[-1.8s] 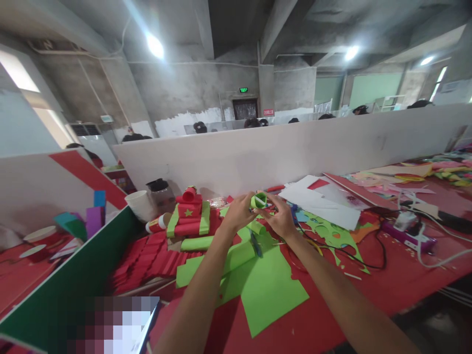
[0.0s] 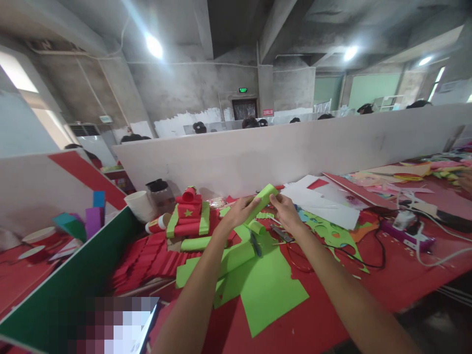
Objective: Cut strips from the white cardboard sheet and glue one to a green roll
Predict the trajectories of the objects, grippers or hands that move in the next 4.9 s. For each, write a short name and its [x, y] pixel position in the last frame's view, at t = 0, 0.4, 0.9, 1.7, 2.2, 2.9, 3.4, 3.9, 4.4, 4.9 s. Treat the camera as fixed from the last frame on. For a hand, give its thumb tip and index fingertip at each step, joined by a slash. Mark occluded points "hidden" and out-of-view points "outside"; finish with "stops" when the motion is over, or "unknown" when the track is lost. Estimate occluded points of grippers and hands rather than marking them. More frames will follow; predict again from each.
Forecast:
short green paper roll: [261, 202] [259, 201] [259, 201] [267, 200] [264, 202] [264, 203] [261, 205] [263, 195] [250, 209] [241, 220]
left hand: [261, 199]/[263, 208] [257, 198]/[261, 203] [264, 216]/[264, 200] [261, 219]/[262, 204] [256, 213]/[256, 203] [252, 204]/[259, 204] [264, 216]/[267, 190] [255, 206]/[257, 197] [244, 222]/[247, 209] [232, 230]/[241, 219]
right hand: [270, 195]/[266, 195] [268, 198]/[264, 194] [259, 208]/[259, 197] [270, 195]/[270, 191] [270, 197]/[270, 196] [269, 198]/[268, 200] [269, 199]/[268, 200] [270, 197]/[271, 193] [257, 208]/[261, 198] [246, 229]/[247, 211]

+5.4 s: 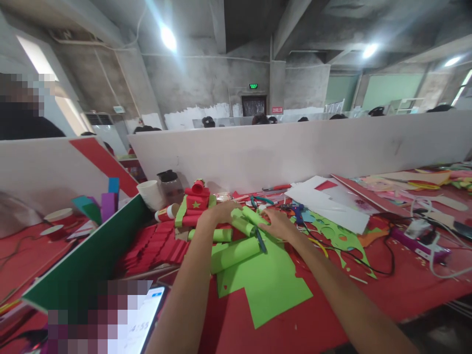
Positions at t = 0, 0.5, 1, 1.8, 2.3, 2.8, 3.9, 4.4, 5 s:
L-shaped white cardboard sheet: [325, 204] [325, 204] [325, 204] [325, 204] [325, 201] [328, 194] [283, 178] [263, 168] [247, 171]
left hand: [233, 222]/[243, 217] [254, 255]/[248, 246] unknown
right hand: [259, 225]/[259, 217] [263, 217]/[263, 214] [260, 219]/[258, 218] [343, 212]/[339, 205] [337, 213]/[339, 207] [343, 195]/[339, 191] [262, 193]/[266, 190] [277, 203]/[272, 199] [290, 209]/[283, 199]

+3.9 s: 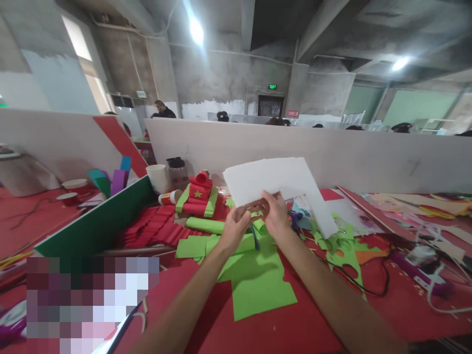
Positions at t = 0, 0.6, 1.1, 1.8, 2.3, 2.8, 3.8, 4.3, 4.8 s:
L-shaped white cardboard sheet: [284, 179] [266, 167] [250, 167] [273, 145] [282, 155] [285, 151] [285, 151] [276, 155] [269, 155]
large green paper roll: [240, 244] [240, 244] [240, 244] [240, 244] [216, 247] [208, 247] stops
left hand: [252, 211]/[252, 198] [208, 194]/[211, 191] [191, 193]/[196, 191] [246, 214]/[246, 213] [255, 250]/[257, 247] [250, 234]/[251, 233] [256, 241]/[255, 244] [262, 228]/[262, 232] [264, 220]/[256, 220]
right hand: [262, 192]/[267, 190] [275, 204]/[271, 200] [287, 213]/[282, 202] [285, 202]/[289, 193] [288, 200]/[293, 191] [287, 201]/[292, 191] [289, 201]/[293, 191] [283, 204]/[288, 193] [271, 205]/[277, 196]

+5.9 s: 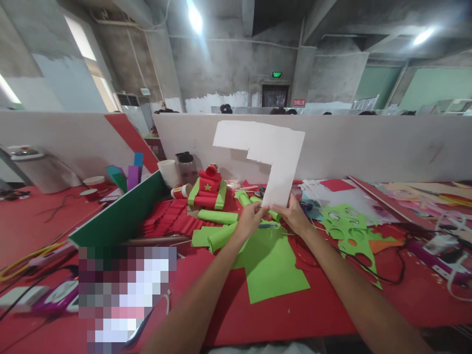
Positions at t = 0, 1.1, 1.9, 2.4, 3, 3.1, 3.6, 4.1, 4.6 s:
L-shaped white cardboard sheet: [271, 144] [266, 144] [262, 146] [261, 141] [258, 144] [254, 144] [252, 143] [246, 143] [247, 138]
right hand: [273, 206]/[278, 193] [275, 207]/[279, 190] [272, 209]/[277, 190] [271, 207]/[278, 189] [269, 207]/[274, 189] [271, 206]/[273, 188] [270, 207]/[269, 195] stops

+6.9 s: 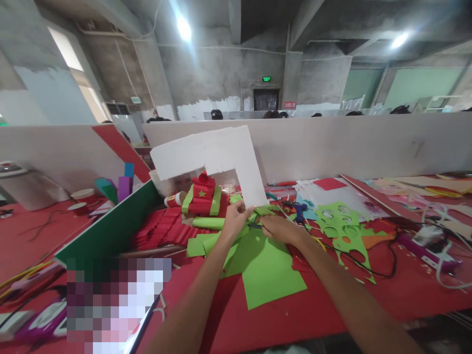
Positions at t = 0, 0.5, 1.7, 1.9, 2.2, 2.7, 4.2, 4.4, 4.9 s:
L-shaped white cardboard sheet: [223, 149] [222, 149] [220, 150] [220, 150] [221, 150] [225, 150] [237, 156] stops
blue pen: [257, 225] [262, 226] [256, 227] [254, 230] [253, 230] [249, 239] [279, 208] stops
left hand: [257, 209]/[250, 212] [256, 208]/[249, 212] [256, 208]/[250, 210] [257, 208]/[250, 211] [257, 208]/[251, 210] [258, 210]/[252, 212] [264, 213]/[260, 214] stops
right hand: [264, 230]/[258, 228] [268, 228]/[265, 228] [262, 230]/[262, 232] [260, 233]/[261, 235] [258, 234]/[260, 235] [252, 241]/[252, 243] [269, 209]/[270, 209] [269, 210]/[273, 212] [268, 212]/[271, 213]

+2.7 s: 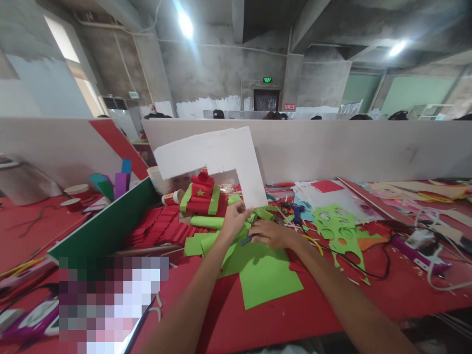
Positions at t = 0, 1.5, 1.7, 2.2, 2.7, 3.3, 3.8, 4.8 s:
L-shaped white cardboard sheet: [226, 149] [238, 156] [237, 157] [237, 155] [236, 155] [236, 155] [236, 154] [240, 155]
blue pen: [248, 239] [280, 208] [282, 210] [279, 211] [279, 211] [278, 211] [280, 211] [288, 206]
left hand: [257, 210]/[251, 212] [263, 213]/[259, 215] stops
right hand: [250, 242]/[250, 244] [268, 209]/[269, 209] [268, 210]/[272, 213] [267, 213]/[270, 214] [267, 213]/[270, 214] [267, 214]/[269, 215] [267, 212]/[269, 214] [279, 197]/[275, 194]

